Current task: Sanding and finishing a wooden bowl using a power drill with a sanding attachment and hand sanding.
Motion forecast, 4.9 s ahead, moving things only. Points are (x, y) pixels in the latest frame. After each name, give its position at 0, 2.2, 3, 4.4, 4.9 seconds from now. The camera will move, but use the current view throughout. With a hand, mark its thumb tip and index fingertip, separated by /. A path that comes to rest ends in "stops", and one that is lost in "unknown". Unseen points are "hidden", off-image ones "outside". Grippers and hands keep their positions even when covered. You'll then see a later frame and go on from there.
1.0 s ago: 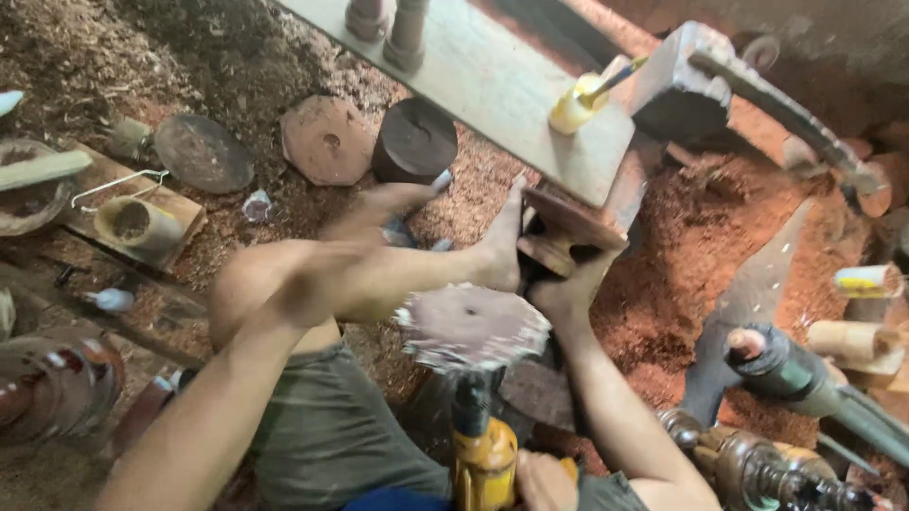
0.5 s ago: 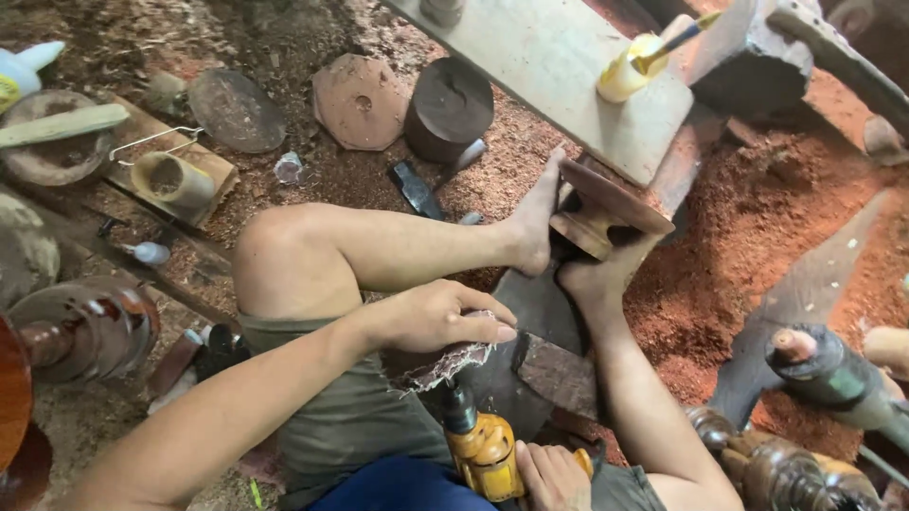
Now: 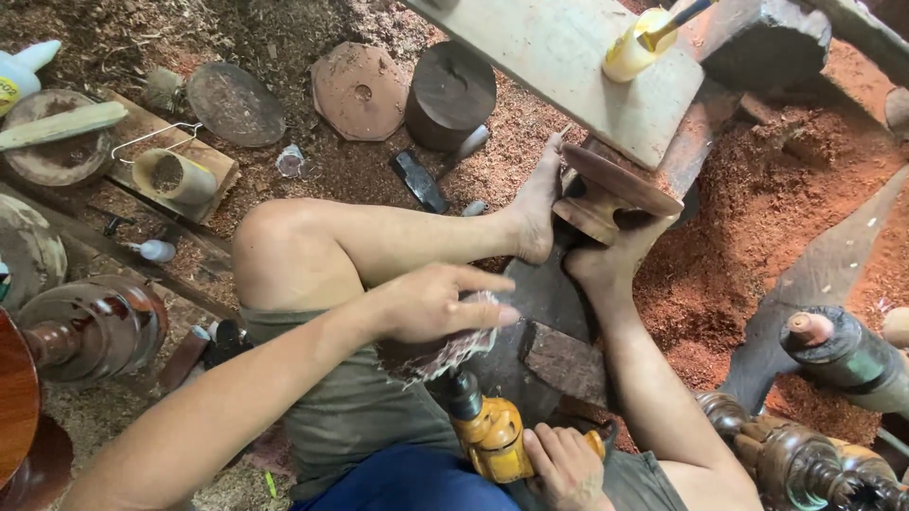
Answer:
yellow power drill with sanding disc: (487, 423) (450, 287) (508, 388) (628, 337) (580, 305)
left hand: (504, 329)/(506, 297) (459, 307)/(468, 291) (485, 413)/(505, 373) unknown
right hand: (658, 197)/(632, 174) (574, 189)/(573, 182) (647, 457)/(656, 424) (622, 420)/(619, 374) (570, 374)/(575, 344)

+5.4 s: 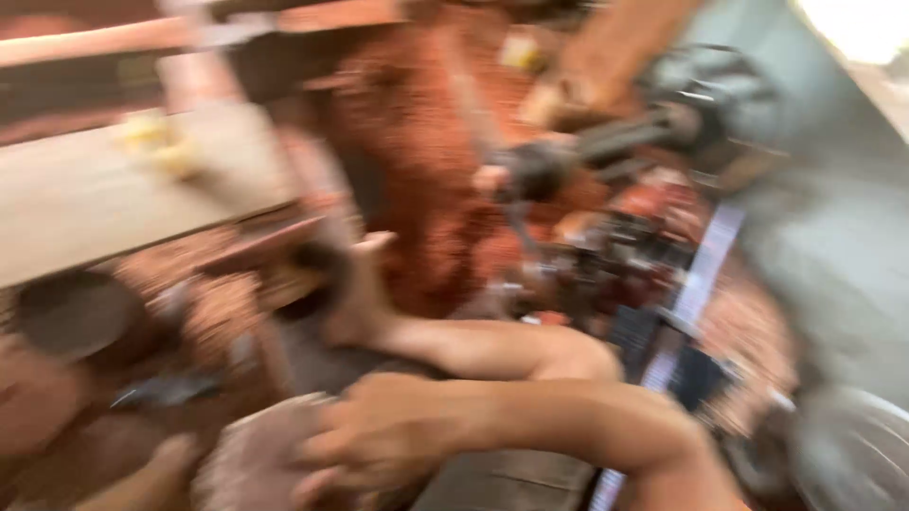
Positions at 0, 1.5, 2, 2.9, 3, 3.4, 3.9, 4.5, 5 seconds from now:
yellow power drill with sanding disc: (270, 468) outside outside outside outside outside outside outside (279, 479)
left hand: (406, 502)/(394, 478) outside outside outside/(146, 505) outside outside outside outside/(203, 504) (275, 455)/(277, 440)
right hand: (332, 490)/(333, 467) outside/(308, 496) (363, 500)/(315, 488) outside/(330, 500) outside outside outside/(303, 509) outside/(316, 501) outside/(310, 449)

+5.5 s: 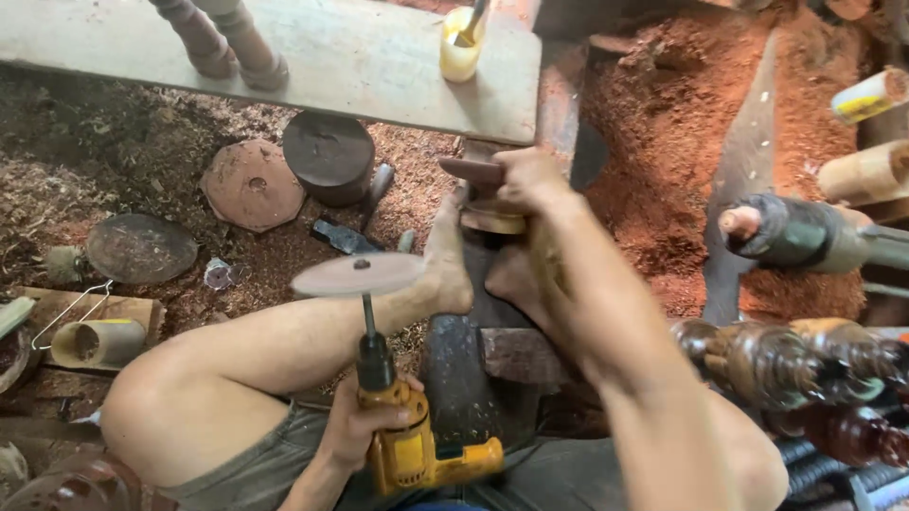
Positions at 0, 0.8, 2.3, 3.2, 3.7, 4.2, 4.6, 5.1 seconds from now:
yellow power drill with sanding disc: (395, 414) (462, 339) (466, 324) (455, 323) (432, 325) (413, 325) (398, 341) (447, 389)
left hand: (404, 411)/(409, 383) (467, 319)/(471, 314) (483, 311)/(483, 297) (479, 304)/(479, 290) (453, 311)/(457, 301) (429, 309)/(436, 295) (409, 327)/(411, 313) (443, 371)/(452, 348)
right hand: (511, 182)/(498, 159) (502, 420)/(499, 348) (449, 390)/(494, 338) (436, 389)/(477, 333) (420, 399)/(462, 340) (410, 401)/(446, 336) (414, 429)/(436, 346) (429, 422)/(454, 358)

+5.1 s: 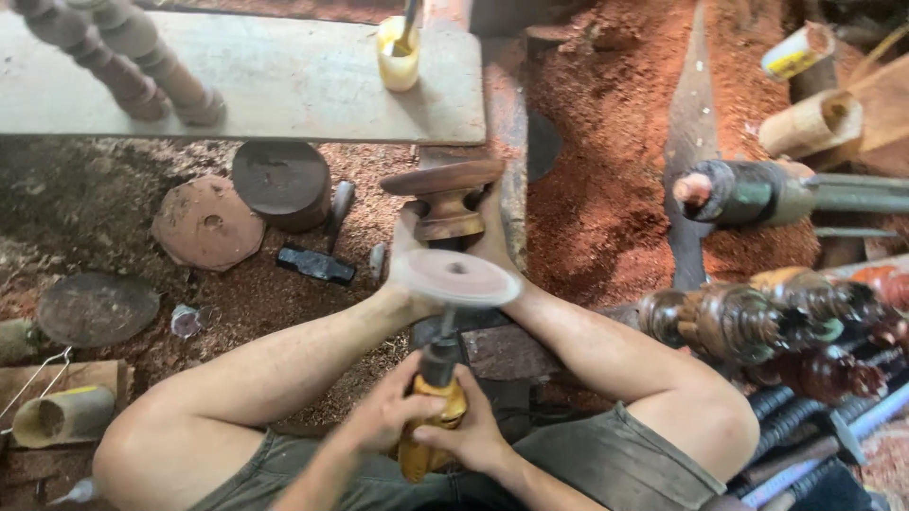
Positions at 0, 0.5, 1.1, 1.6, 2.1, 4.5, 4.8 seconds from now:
yellow power drill with sanding disc: (435, 400) (493, 407) (462, 373) (503, 271) (573, 224) (483, 239) (483, 239)
wooden pedestal bowl: (445, 193) (463, 194) (112, 414) (355, 488) outside (336, 455) (336, 455)
reddish-brown sandpaper piece: hidden hidden hidden hidden hidden (537, 359) (504, 342)
left hand: (428, 384)/(434, 359) (459, 201)/(451, 173) (84, 434)/(111, 418) (283, 476)/(302, 460) (279, 503)/(254, 475) unknown
right hand: (420, 436)/(438, 367) (477, 429)/(500, 378) (449, 382)/(463, 353) (489, 259)/(503, 252) (561, 219)/(579, 218) (586, 395)/(579, 388) (494, 356)/(495, 342)

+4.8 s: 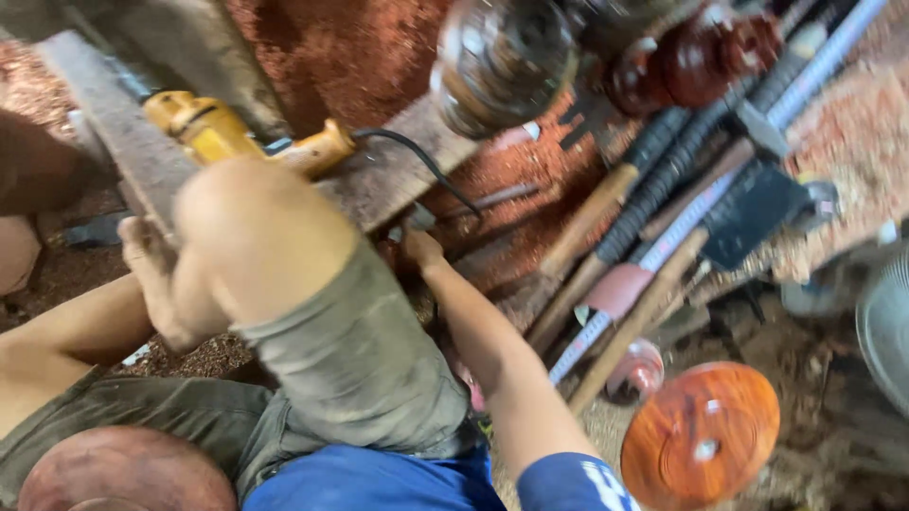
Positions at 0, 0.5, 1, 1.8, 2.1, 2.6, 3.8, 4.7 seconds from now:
wooden pedestal bowl: (125, 478) (125, 478) (54, 497) outside outside outside outside outside
reddish-brown sandpaper piece: (416, 220) (483, 248) (398, 400) outside outside outside outside outside
right hand: (408, 241)/(407, 225) (475, 254)/(473, 254) (467, 337)/(458, 341) outside outside outside outside (8, 479)/(43, 463)

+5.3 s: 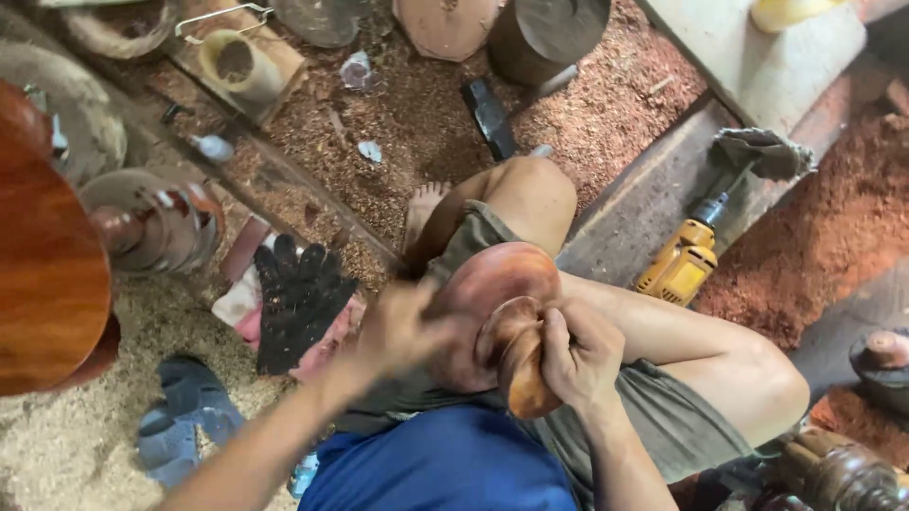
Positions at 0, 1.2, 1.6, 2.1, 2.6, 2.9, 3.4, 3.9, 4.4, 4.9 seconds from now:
wooden pedestal bowl: (497, 324) (511, 324) (515, 323) (509, 322) (501, 331) (477, 357) (474, 358) (502, 340) (505, 335) (497, 334)
reddish-brown sandpaper piece: (426, 324) (442, 329) (457, 303) (428, 343) (422, 355) (501, 261) (487, 256) (485, 269) (494, 278) (481, 283)
left hand: (473, 331)/(455, 302) (481, 330)/(447, 307) (495, 307)/(473, 277) (477, 337)/(461, 313) (458, 354)/(432, 328) (516, 280)/(483, 267) (500, 277)/(460, 272) (501, 268)/(475, 241) (517, 287)/(501, 248) (501, 299)/(479, 261)
right hand: (551, 311)/(543, 318) (542, 323)/(557, 305) (551, 312)/(555, 311) (562, 313)/(555, 314) (569, 329)/(552, 325) (553, 346)/(541, 339) (529, 359)/(523, 356) (520, 335)/(520, 332) (521, 327)/(521, 324) (549, 309)/(543, 315)

